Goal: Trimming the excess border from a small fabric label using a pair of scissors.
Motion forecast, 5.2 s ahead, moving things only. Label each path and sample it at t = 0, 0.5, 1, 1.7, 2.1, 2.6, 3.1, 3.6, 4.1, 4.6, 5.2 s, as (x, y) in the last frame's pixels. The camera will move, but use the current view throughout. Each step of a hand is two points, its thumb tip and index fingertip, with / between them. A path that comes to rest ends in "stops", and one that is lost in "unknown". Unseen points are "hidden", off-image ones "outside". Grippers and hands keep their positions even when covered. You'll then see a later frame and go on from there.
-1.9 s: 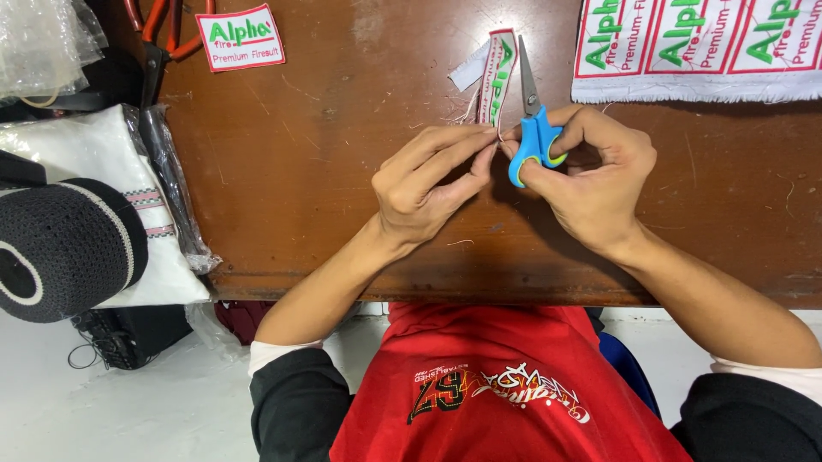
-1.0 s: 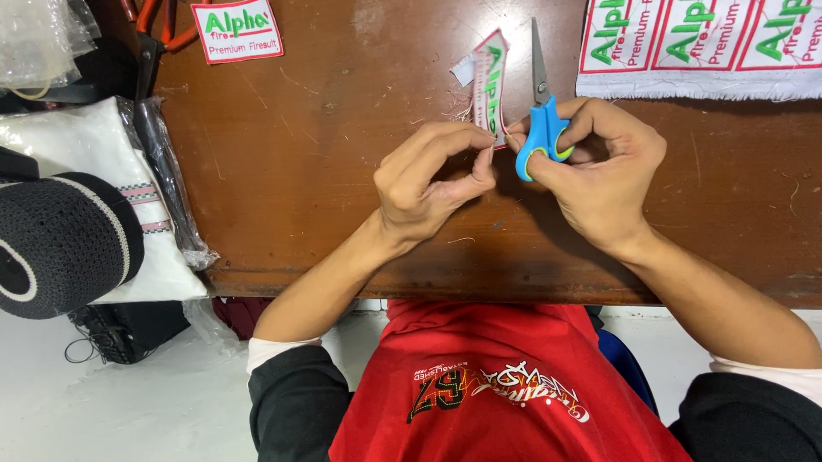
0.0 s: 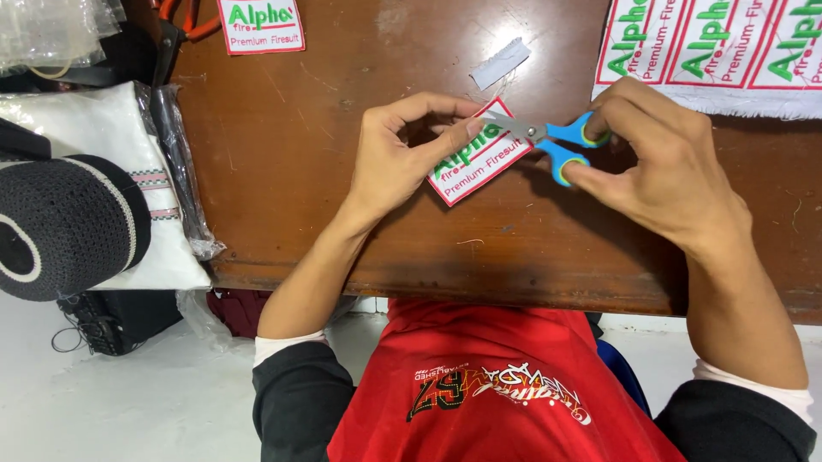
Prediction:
blue-handled scissors: (545, 139) (548, 131) (548, 134) (540, 140) (533, 143) (543, 135) (563, 105) (603, 79) (602, 82) (564, 108) (559, 108)
embroidered Alpha fabric label: (477, 154) (468, 159) (465, 162) (468, 145) (471, 141) (472, 137) (483, 147) (517, 113) (510, 137) (510, 166) (506, 169)
left hand: (478, 128)/(478, 113) (473, 128)/(475, 116) (470, 131)/(474, 125) (470, 124)/(470, 110) (469, 123)/(467, 107) (464, 117)/(467, 102) (479, 127)/(482, 110) (485, 142)/(480, 93) (484, 140)/(485, 108) (493, 152)/(500, 129) (502, 153)/(505, 134)
right hand: (565, 152)/(598, 142) (559, 141)/(597, 132) (572, 130)/(602, 140) (553, 158)/(592, 152) (542, 164)/(583, 161) (549, 153)/(590, 161) (532, 146)/(581, 148) (558, 113)/(615, 131) (559, 116)/(605, 132) (534, 152)/(585, 157) (531, 150)/(582, 158)

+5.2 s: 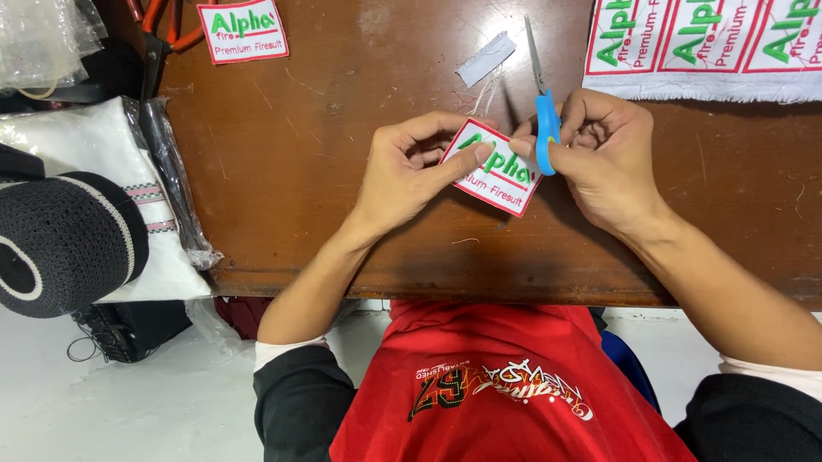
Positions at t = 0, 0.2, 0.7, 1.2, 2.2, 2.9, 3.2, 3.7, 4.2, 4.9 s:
blue-handled scissors: (543, 103) (538, 107) (541, 106) (552, 96) (536, 113) (537, 107) (539, 105) (587, 86) (591, 112) (496, 164)
embroidered Alpha fabric label: (492, 167) (484, 165) (490, 168) (496, 157) (501, 158) (503, 161) (503, 161) (491, 153) (462, 133) (465, 133)
left hand: (486, 152)/(488, 132) (481, 148)/(483, 135) (490, 153)/(477, 105) (489, 155)/(475, 101) (494, 139)/(484, 133) (483, 132)/(480, 128) (486, 137)/(479, 131) (470, 131)/(464, 117) (437, 115)/(429, 100) (438, 113)/(432, 101)
right hand: (517, 147)/(569, 152) (516, 151)/(562, 154) (512, 149)/(569, 154) (521, 138)/(576, 146) (527, 148)/(561, 158) (518, 141)/(559, 154) (527, 145)/(562, 149) (541, 110)/(584, 118) (553, 179)/(564, 155) (501, 208)/(515, 225)

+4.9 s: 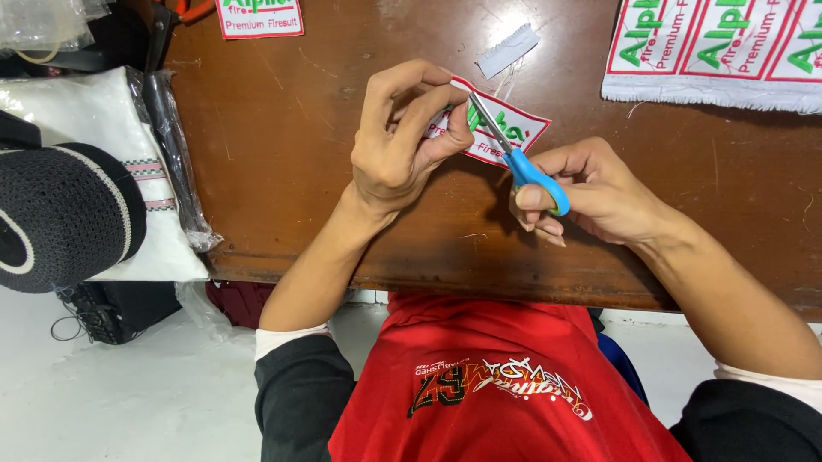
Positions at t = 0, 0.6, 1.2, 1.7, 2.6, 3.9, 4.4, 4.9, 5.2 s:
blue-handled scissors: (516, 158) (516, 154) (548, 137) (568, 105) (583, 94) stops
embroidered Alpha fabric label: (491, 123) (483, 117) (489, 120) (510, 129) (515, 117) (525, 142) stops
left hand: (465, 101)/(459, 88) (464, 101)/(458, 88) (458, 90)/(453, 83) (481, 103)/(483, 96) (473, 116)/(458, 71) (415, 288)/(438, 268) (430, 279)/(455, 295) (506, 135)/(496, 63) (527, 132)/(528, 113)
right hand: (520, 202)/(532, 220) (512, 202)/(545, 214) (537, 185)/(542, 192) (540, 140)/(589, 155) (550, 131)/(607, 146) (548, 133)/(601, 143) (549, 136)/(605, 151) (548, 134)/(600, 147) (551, 133)/(597, 147)

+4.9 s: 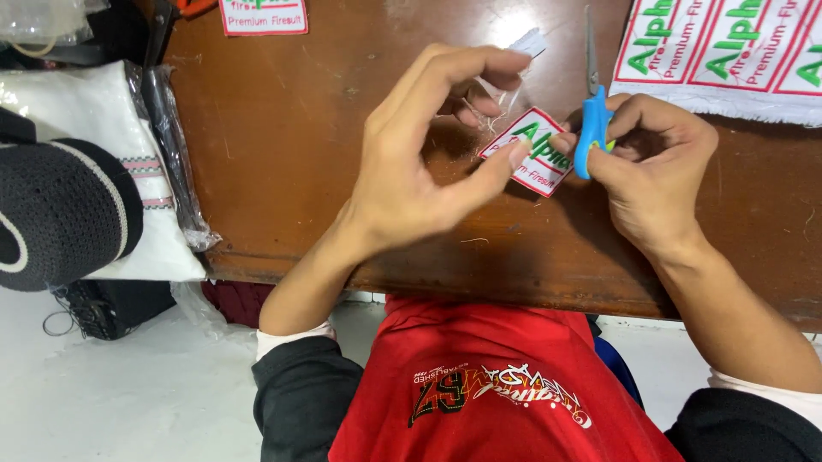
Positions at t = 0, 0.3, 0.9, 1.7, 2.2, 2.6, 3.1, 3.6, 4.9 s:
blue-handled scissors: (595, 103) (593, 104) (589, 109) (629, 120) (532, 158) (534, 157) (534, 153) (556, 161) (613, 95)
embroidered Alpha fabric label: (532, 151) (534, 148) (542, 144) (523, 128) (513, 119) (515, 117) (517, 117) (515, 110) (544, 96)
left hand: (522, 144)/(515, 70) (539, 140)/(542, 120) (523, 122)/(531, 113) (490, 92)/(493, 97) (474, 82)/(481, 79) (473, 83)/(482, 80) (472, 84)/(484, 84) (467, 82)/(477, 79) (497, 105)/(503, 71)
right hand: (557, 140)/(611, 154) (560, 139)/(607, 155) (578, 150)/(603, 161) (575, 169)/(615, 179) (536, 192)/(541, 224) (544, 193)/(545, 227) (542, 190)/(547, 223) (546, 212)/(528, 198) (578, 127)/(631, 154)

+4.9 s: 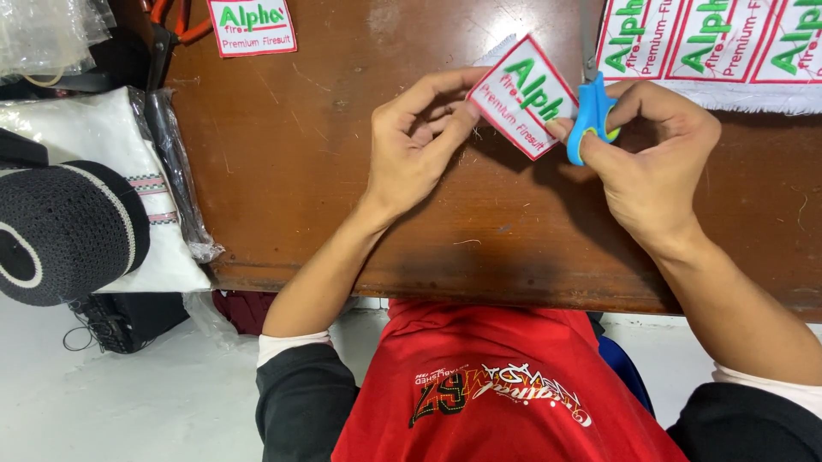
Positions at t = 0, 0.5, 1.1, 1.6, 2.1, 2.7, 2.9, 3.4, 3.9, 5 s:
blue-handled scissors: (591, 92) (614, 96) (519, 153) (523, 149) (523, 148) (517, 145) (514, 144) (509, 146) (517, 151) (578, 97)
embroidered Alpha fabric label: (523, 98) (514, 94) (521, 96) (518, 93) (520, 93) (525, 89) (525, 87) (522, 84) (531, 94) (538, 147)
left hand: (477, 108)/(480, 76) (473, 98)/(470, 74) (474, 102)/(470, 80) (473, 102)/(471, 80) (474, 102)/(472, 82) (468, 100)/(469, 80) (468, 99)/(467, 78) (464, 100)/(466, 78) (464, 100)/(465, 80) (512, 137)/(521, 119)
right hand: (560, 126)/(613, 149) (559, 126)/(611, 141) (519, 195)/(533, 217) (527, 192)/(539, 213) (526, 190)/(536, 215) (518, 186)/(530, 202) (512, 194)/(529, 197) (497, 191)/(531, 191) (518, 200)/(532, 197) (545, 136)/(604, 146)

